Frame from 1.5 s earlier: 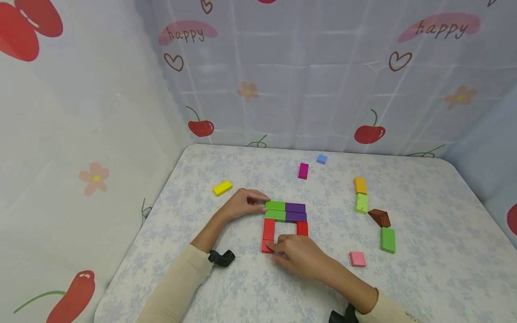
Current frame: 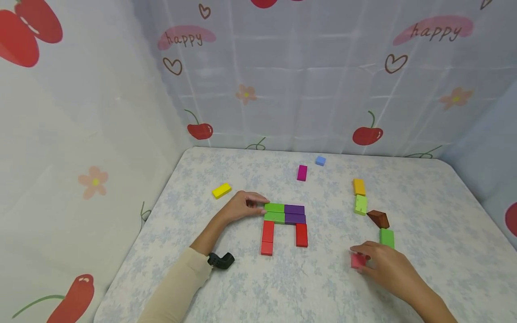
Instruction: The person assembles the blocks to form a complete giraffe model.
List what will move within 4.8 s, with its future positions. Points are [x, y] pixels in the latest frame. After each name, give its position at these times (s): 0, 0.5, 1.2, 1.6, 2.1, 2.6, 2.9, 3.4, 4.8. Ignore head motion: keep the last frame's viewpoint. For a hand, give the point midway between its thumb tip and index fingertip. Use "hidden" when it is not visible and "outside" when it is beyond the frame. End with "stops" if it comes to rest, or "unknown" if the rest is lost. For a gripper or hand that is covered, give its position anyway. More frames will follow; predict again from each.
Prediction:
pink square block: [357, 260] [348, 257] [310, 263] [309, 262] [309, 261] [303, 254] stops
right hand: [355, 263] [347, 261] [310, 266] [316, 267] [315, 273] [308, 266] [307, 265] [306, 263] [340, 212]

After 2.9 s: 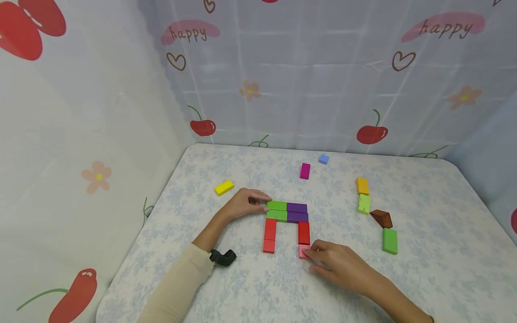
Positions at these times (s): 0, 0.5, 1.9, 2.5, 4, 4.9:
light green block: [364, 204] [364, 204] hidden [364, 203] [343, 206] [317, 204]
right hand: [310, 264] [308, 262] [344, 211] [364, 201] [345, 208] [318, 207]

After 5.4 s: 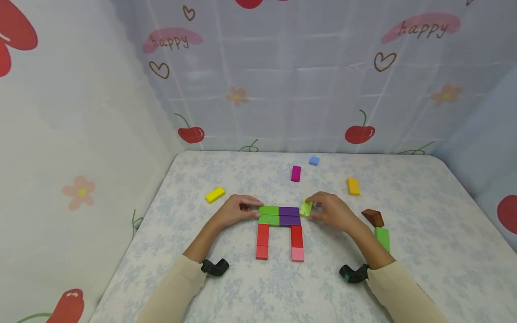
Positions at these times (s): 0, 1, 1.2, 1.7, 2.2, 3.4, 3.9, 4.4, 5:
green rectangular block: [383, 239] [383, 239] [383, 239] [383, 239] [381, 242] [354, 226] [332, 203] [323, 193] [322, 191]
right hand: [310, 210] [313, 208] [321, 201] [349, 212] [377, 232] [355, 228] [333, 205] [323, 196] [327, 187]

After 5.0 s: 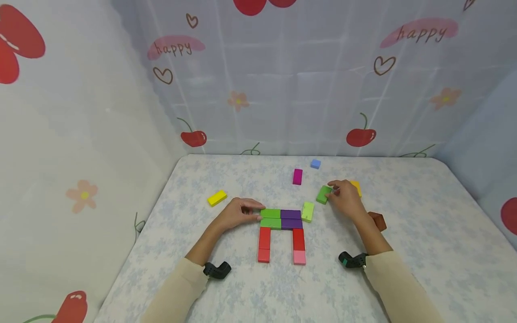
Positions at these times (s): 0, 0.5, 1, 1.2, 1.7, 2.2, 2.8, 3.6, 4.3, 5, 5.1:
green rectangular block: [324, 194] [318, 193] [313, 193] stops
orange rectangular block: [357, 188] [357, 188] [357, 188] [357, 188] [357, 188] [357, 188] [356, 188] [354, 189] [351, 190] [340, 183] [336, 183]
right hand: [329, 190] [325, 190] [318, 190] [317, 191] [317, 192] [316, 192] [334, 182] [355, 190] [353, 191] [344, 183] [340, 183]

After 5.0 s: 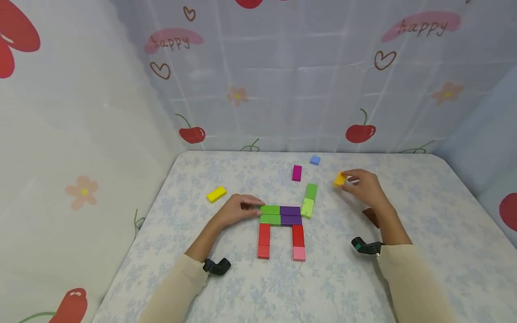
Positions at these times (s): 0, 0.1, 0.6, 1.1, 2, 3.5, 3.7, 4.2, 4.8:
orange rectangular block: [340, 179] [336, 180] [322, 176] [320, 177] [314, 177] hidden [314, 178] stops
magenta rectangular block: [297, 172] [297, 172] [297, 172] [297, 172] [297, 172] [294, 171] [301, 165] [327, 158] [334, 167]
right hand: [343, 180] [340, 180] [325, 177] [329, 171] [320, 174] [294, 172] [300, 166] [327, 158] [332, 168]

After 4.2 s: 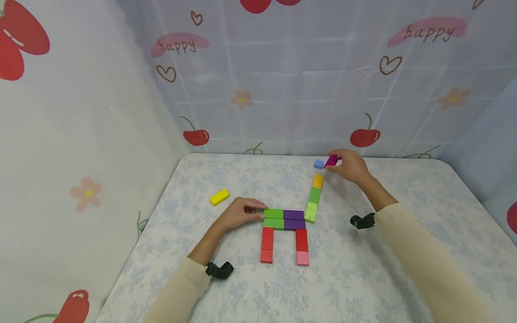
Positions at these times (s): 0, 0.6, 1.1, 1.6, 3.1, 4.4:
magenta rectangular block: [331, 161] [338, 171] [337, 173] [331, 170] [321, 168] [320, 170]
right hand: [331, 162] [336, 172] [345, 172] [337, 168] [327, 166] [317, 159]

